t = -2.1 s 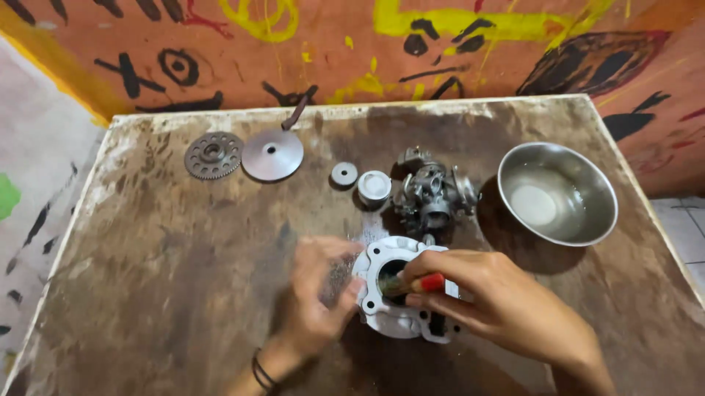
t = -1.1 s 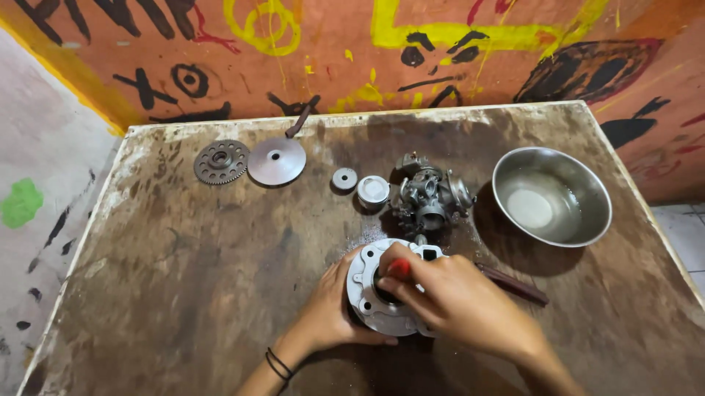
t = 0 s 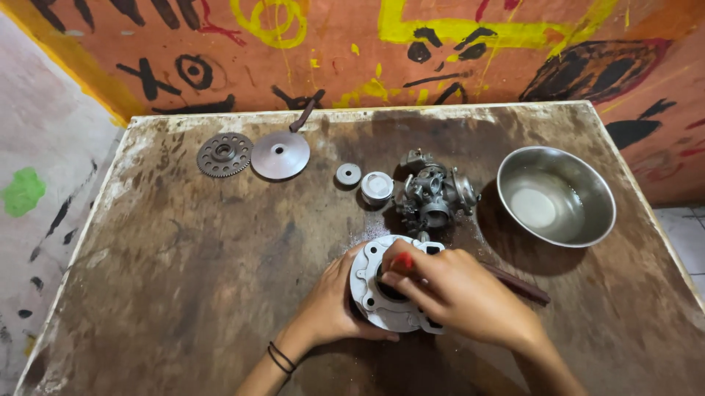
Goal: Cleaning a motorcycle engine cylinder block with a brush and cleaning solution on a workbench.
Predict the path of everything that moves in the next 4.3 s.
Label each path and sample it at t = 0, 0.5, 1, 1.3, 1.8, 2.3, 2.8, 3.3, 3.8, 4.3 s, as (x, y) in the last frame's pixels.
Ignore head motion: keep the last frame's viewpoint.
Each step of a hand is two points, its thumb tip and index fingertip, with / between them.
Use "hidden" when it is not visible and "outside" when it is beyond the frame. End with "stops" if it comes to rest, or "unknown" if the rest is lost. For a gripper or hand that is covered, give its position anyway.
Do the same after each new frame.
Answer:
wooden paintbrush with red tip: (400, 270) (401, 273) (406, 264) (403, 265) (416, 256) (417, 256) (402, 284) (395, 278) (408, 269) (417, 250)
left hand: (392, 338)/(369, 240) (377, 341)/(338, 272) (374, 364)/(364, 311) (371, 365)/(367, 313) (363, 356)/(360, 310) (361, 356)/(355, 307) stops
right hand: (396, 281)/(395, 264) (395, 288)/(393, 273) (404, 279)/(402, 261) (397, 281)/(397, 264) (413, 266)/(407, 255) (417, 268)/(409, 255) (402, 301)/(396, 282) (401, 299)/(398, 283) (408, 286)/(404, 273) (406, 263)/(408, 250)

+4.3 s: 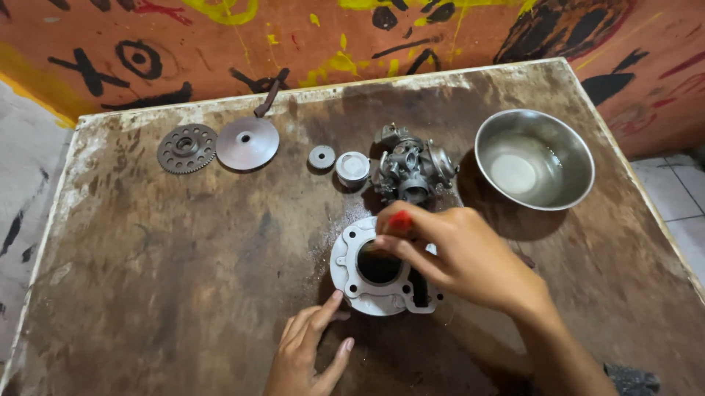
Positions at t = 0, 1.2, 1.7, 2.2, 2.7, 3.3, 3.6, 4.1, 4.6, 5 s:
wooden paintbrush with red tip: (394, 231) (379, 263) (401, 265) (395, 261) (395, 240) (387, 239) (379, 232) (361, 273) (349, 293) (368, 268)
right hand: (384, 245)/(385, 232) (381, 284)/(378, 265) (400, 287)/(389, 265) (385, 286)/(386, 272) (380, 260)/(383, 251) (374, 264)/(364, 246) (364, 258)/(351, 243) (362, 279)/(341, 257) (356, 289)/(335, 267) (371, 283)/(357, 268)

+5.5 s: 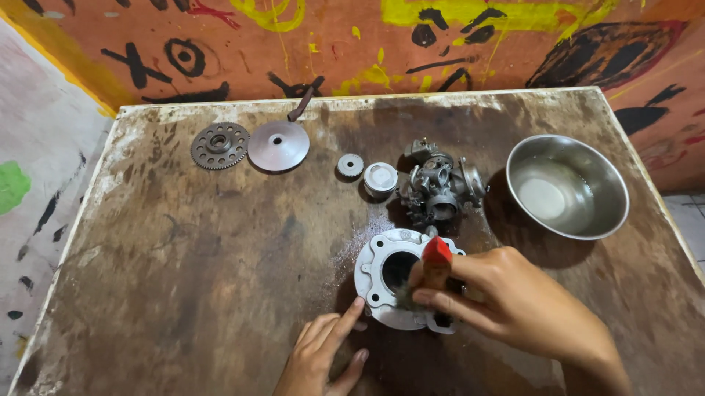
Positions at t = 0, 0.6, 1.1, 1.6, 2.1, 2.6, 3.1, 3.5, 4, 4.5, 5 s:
wooden paintbrush with red tip: (431, 272) (484, 271) (489, 242) (493, 273) (495, 266) (498, 239) (491, 263) (486, 223) (457, 235) (474, 212) (464, 213)
right hand: (427, 307)/(424, 295) (462, 298)/(445, 285) (464, 270)/(445, 258) (467, 296)/(445, 285) (469, 294)/(450, 280) (483, 292)/(460, 279) (473, 285)/(459, 276) (462, 253)/(455, 236) (439, 262)/(459, 253) (454, 231)/(461, 218) (446, 232)/(456, 223)

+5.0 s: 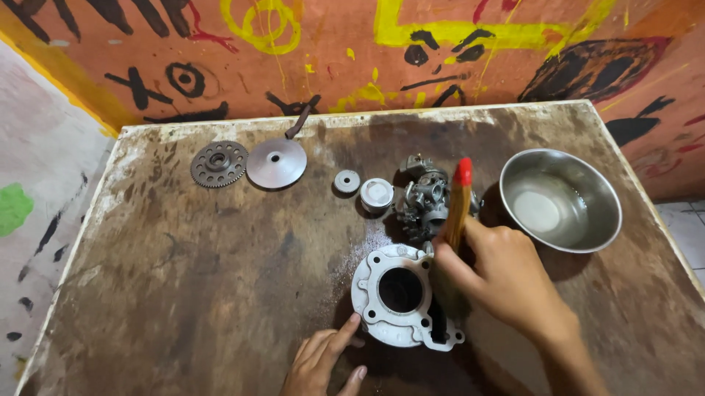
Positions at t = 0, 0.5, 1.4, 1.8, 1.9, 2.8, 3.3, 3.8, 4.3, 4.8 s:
wooden paintbrush with red tip: (454, 231) (476, 271) (473, 269) (473, 270) (483, 237) (490, 250) (498, 279) (499, 245) (485, 267) (480, 257)
right hand: (437, 250)/(448, 240) (465, 302)/(456, 284) (456, 288)/(450, 276) (460, 293)/(452, 280) (458, 273)/(452, 259) (471, 272)/(463, 256) (489, 294)/(479, 279) (477, 277)/(466, 258) (463, 286)/(454, 265) (457, 282)/(449, 270)

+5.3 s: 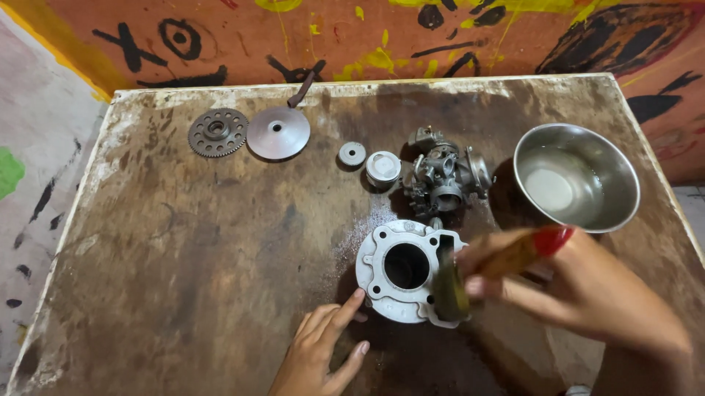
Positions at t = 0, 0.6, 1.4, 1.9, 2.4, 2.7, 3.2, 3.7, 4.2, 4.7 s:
wooden paintbrush with red tip: (501, 265) (465, 243) (448, 268) (461, 241) (472, 245) (466, 259) (472, 263) (479, 235) (481, 254) (488, 220)
right hand: (478, 283)/(464, 263) (453, 265)/(440, 249) (452, 289)/(445, 277) (448, 265)/(445, 253) (458, 291)/(441, 282) (458, 277)/(450, 269) (465, 286)/(453, 277) (470, 254)/(460, 250) (467, 272)/(456, 267) (471, 253)/(463, 242)

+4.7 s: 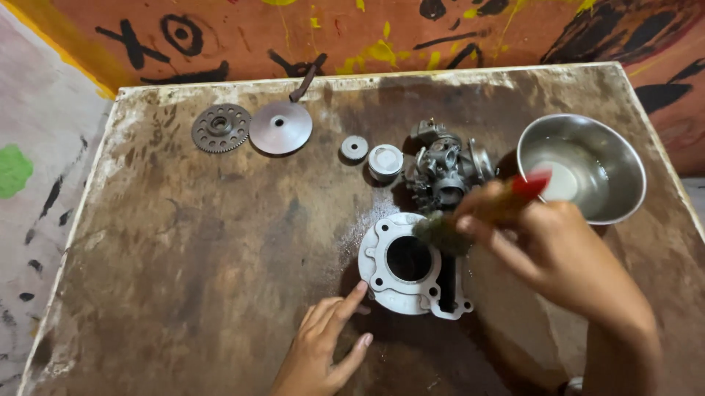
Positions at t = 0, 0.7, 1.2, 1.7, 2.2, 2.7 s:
wooden paintbrush with red tip: (488, 209) (441, 254) (431, 330) (415, 312) (465, 212) (428, 250)
right hand: (471, 241)/(464, 231) (428, 290)/(422, 271) (406, 345)/(389, 303) (412, 339)/(399, 302) (450, 239)/(444, 230) (428, 255)/(412, 225)

